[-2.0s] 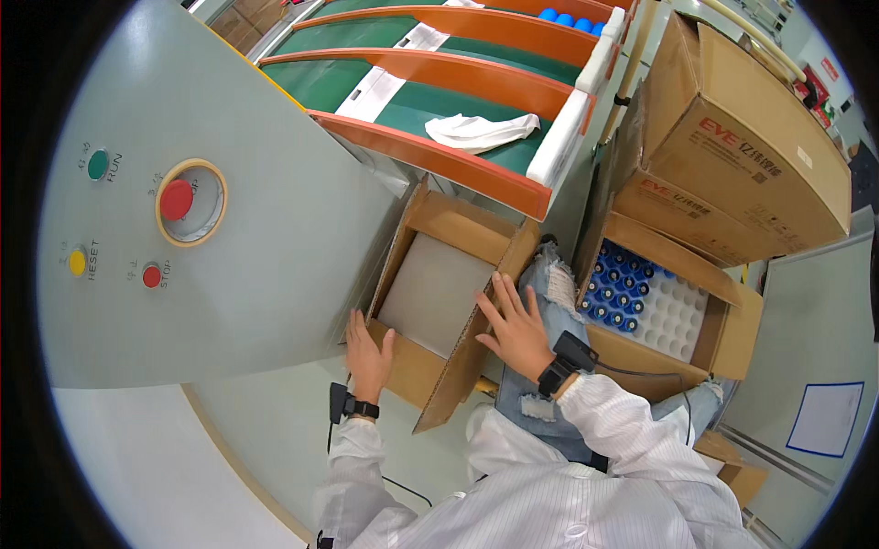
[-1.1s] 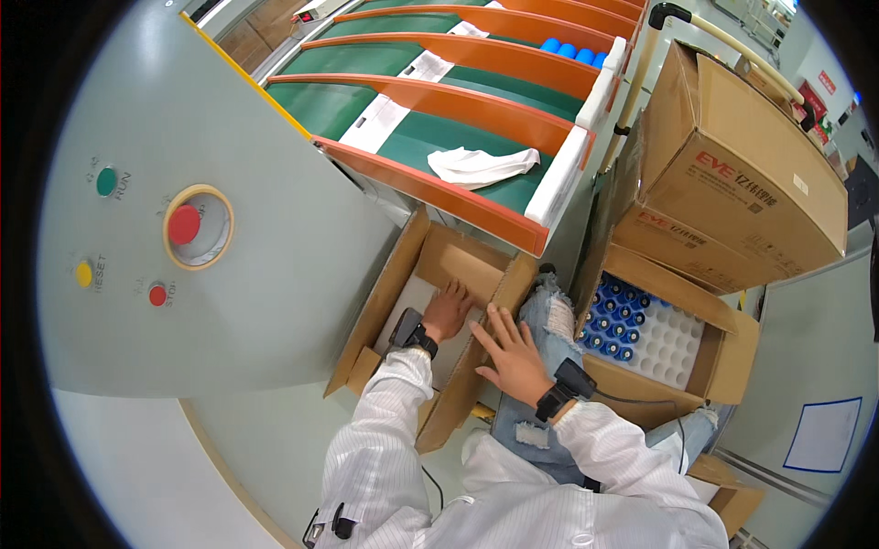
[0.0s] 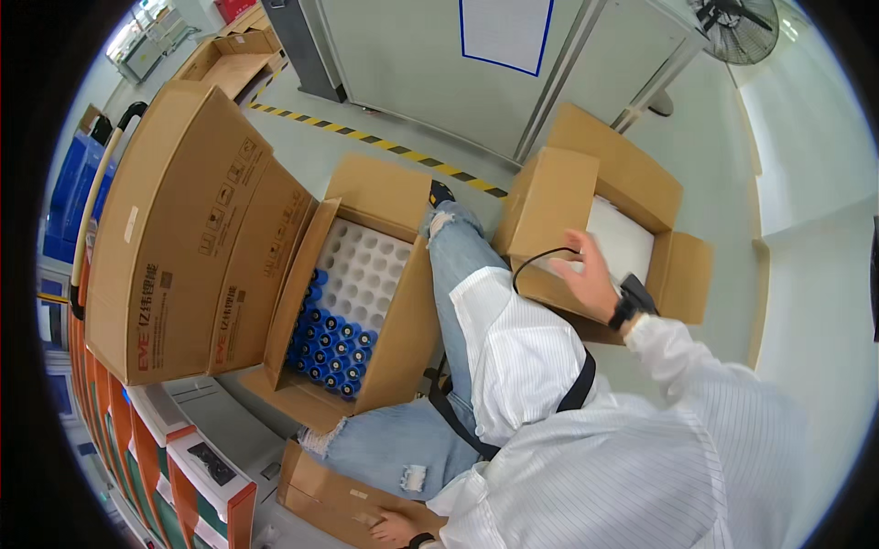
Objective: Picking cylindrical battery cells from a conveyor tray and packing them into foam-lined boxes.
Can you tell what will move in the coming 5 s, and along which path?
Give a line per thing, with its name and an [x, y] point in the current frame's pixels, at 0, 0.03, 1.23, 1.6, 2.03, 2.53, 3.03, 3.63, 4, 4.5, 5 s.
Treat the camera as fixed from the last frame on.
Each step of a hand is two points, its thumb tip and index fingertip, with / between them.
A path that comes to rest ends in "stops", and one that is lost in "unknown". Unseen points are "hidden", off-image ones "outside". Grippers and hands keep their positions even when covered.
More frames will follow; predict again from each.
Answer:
cardboard box with plain foam liner: [350, 501] [350, 502] [354, 530] [354, 530] [354, 530] [354, 530] hidden hidden hidden hidden hidden
cardboard box with empty perforated foam insert: [604, 226] [604, 226] [572, 244] [589, 215] [579, 343] outside outside outside outside [362, 548] outside
white foam sheet: [618, 244] [618, 244] [570, 264] [596, 243] [546, 338] [444, 484] outside outside [367, 548] [367, 548] outside
left hand: [374, 510]/[367, 534] [372, 511]/[366, 534] [379, 512]/[371, 531] [382, 505]/[372, 525] [369, 506]/[359, 525] outside outside outside outside outside outside
right hand: [556, 266]/[568, 231] [565, 265]/[581, 230] [518, 143]/[518, 152] [598, 137]/[597, 138] unknown

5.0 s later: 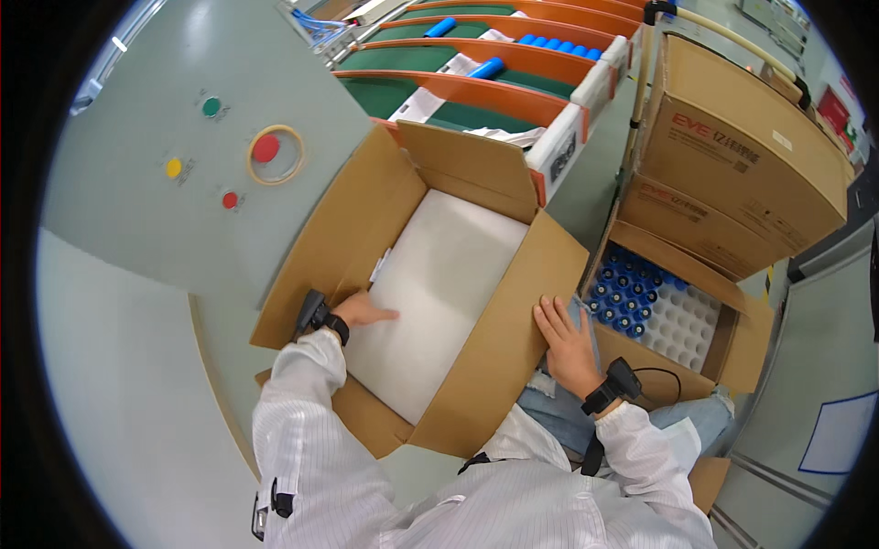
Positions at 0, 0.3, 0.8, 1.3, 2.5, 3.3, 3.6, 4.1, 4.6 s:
white foam sheet: [433, 302] [434, 280] [681, 343] [796, 109] [743, 122] [756, 88] [749, 92] stops
roll of masking tape: [276, 155] [276, 155] [276, 155] [276, 155] [276, 155] [276, 155] [276, 155] [271, 139] [602, 200]
left hand: [393, 317]/[369, 304] [362, 314]/[352, 295] [384, 313]/[400, 281] [233, 153]/[223, 154] [373, 212]/[361, 203] [499, 276]/[488, 257] [432, 275]/[417, 257] [282, 174]/[278, 160] [573, 266]/[567, 253]
right hand: [558, 343]/[539, 308] [567, 346]/[558, 306] [817, 279]/[842, 220] unknown

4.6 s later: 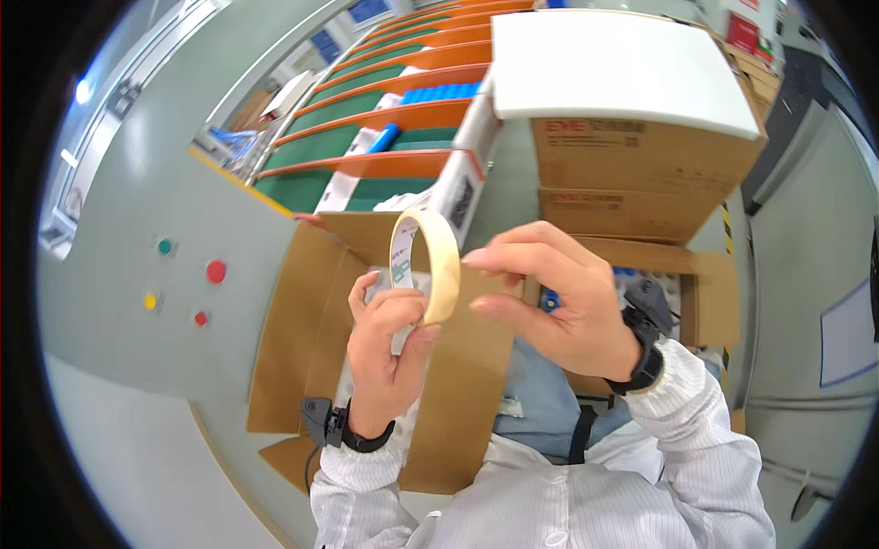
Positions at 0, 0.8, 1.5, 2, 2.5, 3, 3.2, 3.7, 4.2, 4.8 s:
cardboard box with empty perforated foam insert: [371, 350] [371, 350] [371, 350] [371, 350] [371, 350] [371, 350] [371, 350] [371, 350] [391, 364] [372, 367]
roll of masking tape: [424, 268] [502, 284] [506, 285] [486, 275] [463, 280] [449, 297] [348, 270] [230, 271] stops
small strip of masking tape: hidden hidden hidden hidden hidden [484, 296] [479, 336] [511, 319] [559, 306] [446, 371]
left hand: [435, 321]/[423, 313] [494, 342]/[484, 334] [497, 337]/[492, 331] [498, 316]/[496, 309] [486, 304]/[481, 297] [479, 302]/[475, 295] [369, 281]/[370, 280] [255, 284]/[245, 276] [516, 397]/[514, 350] [358, 374]/[353, 378]
right hand: [486, 300]/[481, 261] [545, 299]/[548, 285] [538, 307]/[550, 292] [519, 323]/[543, 284] [508, 304]/[511, 294] [501, 305]/[499, 302] [501, 333]/[491, 327] [529, 315]/[524, 310] [564, 307]/[562, 305] [460, 367]/[455, 361]

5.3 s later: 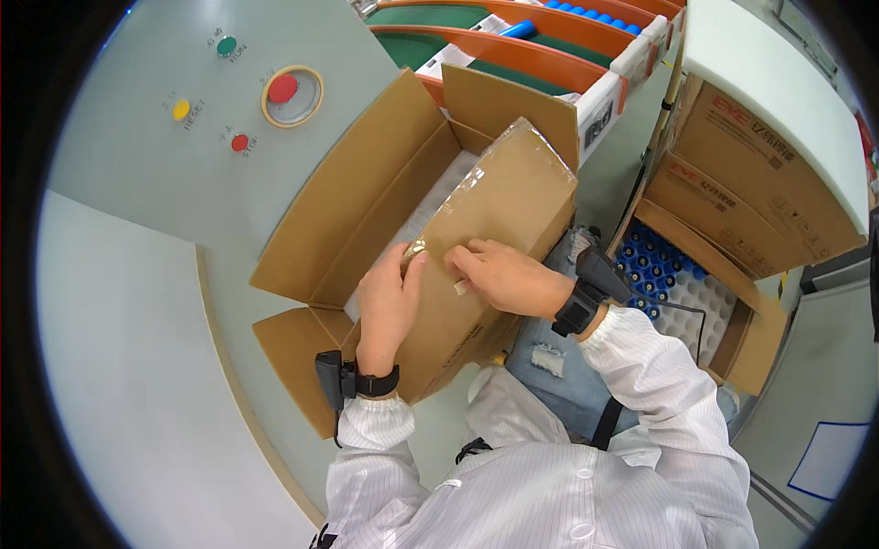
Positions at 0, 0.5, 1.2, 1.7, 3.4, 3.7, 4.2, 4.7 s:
cardboard box with empty perforated foam insert: [412, 240] [417, 243] [458, 256] [458, 256] [441, 239] [430, 236] [421, 238] [444, 253]
small strip of masking tape: [460, 285] [470, 266] [465, 273] stops
black pen: hidden hidden hidden outside [564, 265] [512, 254] [508, 258] [616, 287]
left hand: [420, 254]/[412, 249] [459, 279]/[410, 242] [594, 321]/[592, 311] [624, 365]/[627, 353] [449, 274]/[408, 253] [447, 277]/[413, 254] [444, 275]/[412, 254] [395, 268]/[410, 271]
right hand: [466, 284]/[458, 266] [481, 254]/[491, 226] [383, 534]/[367, 525] outside [537, 273]/[521, 258] [488, 262]/[492, 257] [484, 267]/[491, 260] [607, 290]/[596, 284]

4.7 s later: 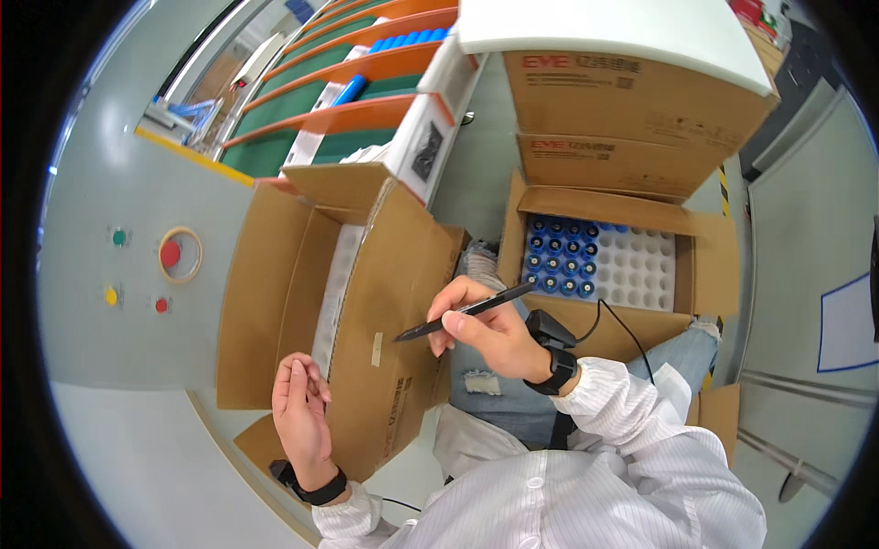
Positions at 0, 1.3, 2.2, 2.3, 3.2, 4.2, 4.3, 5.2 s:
black pen: [464, 312] [463, 367] [364, 532] outside [298, 528] hidden hidden hidden
blue cylindrical battery cell: hidden hidden hidden hidden hidden [377, 38] [377, 51] [341, 10]
blue cylindrical battery cell: hidden hidden hidden hidden hidden [387, 37] [386, 52] [353, 35]
left hand: [289, 364]/[301, 361] [416, 335]/[425, 331] [575, 295]/[577, 285] [589, 293]/[588, 282] [240, 200]/[241, 199] [355, 35]/[350, 32] [374, 55]/[373, 54] [335, 22]/[333, 26]
right hand: [445, 322]/[437, 319] [444, 371]/[439, 357] [409, 504]/[353, 432] outside/[243, 546] [334, 497]/[311, 479] [601, 277]/[598, 276] [615, 269]/[612, 270] [591, 243]/[589, 237]

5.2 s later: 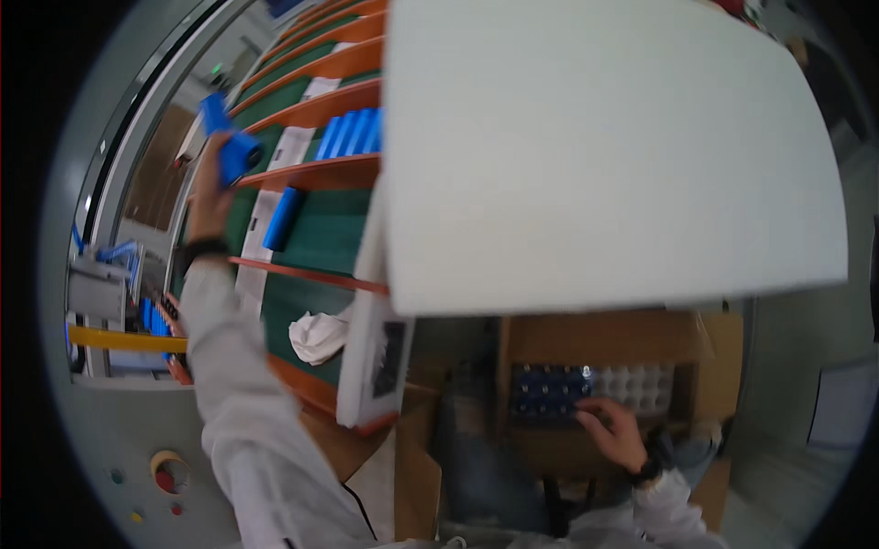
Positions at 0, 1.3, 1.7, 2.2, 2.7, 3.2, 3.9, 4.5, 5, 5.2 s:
white foam sheet: [604, 158] [604, 158] [604, 158] [604, 158] [623, 146] [638, 142] [413, 43] stops
blue cylindrical battery cell: [216, 121] [600, 357] [595, 353] hidden hidden hidden hidden hidden hidden hidden
blue cylindrical battery cell: [239, 155] [571, 359] [571, 353] hidden hidden hidden hidden hidden hidden hidden
blue cylindrical battery cell: [330, 139] [330, 139] [330, 139] [330, 139] [341, 129] [311, 137] hidden [602, 424] [591, 365] [594, 357]
blue cylindrical battery cell: [343, 136] [343, 136] [343, 136] [343, 136] [353, 132] [337, 136] [81, 293] [652, 406] [606, 364] [608, 359]
left hand: [212, 141]/[218, 137] [578, 359]/[574, 341] [578, 357]/[576, 333] [512, 390]/[495, 382] [328, 146]/[325, 139] [312, 139]/[300, 141] [91, 368]/[142, 237] [598, 445]/[583, 434] [586, 379]/[582, 360] [591, 371]/[592, 352]
right hand: [576, 419]/[574, 407] [600, 364]/[609, 356] [597, 357]/[602, 348] [591, 377]/[598, 344] [605, 429]/[607, 380] [804, 380]/[785, 340] [834, 441]/[831, 347] [648, 403]/[646, 401] [607, 380]/[616, 365] [609, 375]/[614, 359]

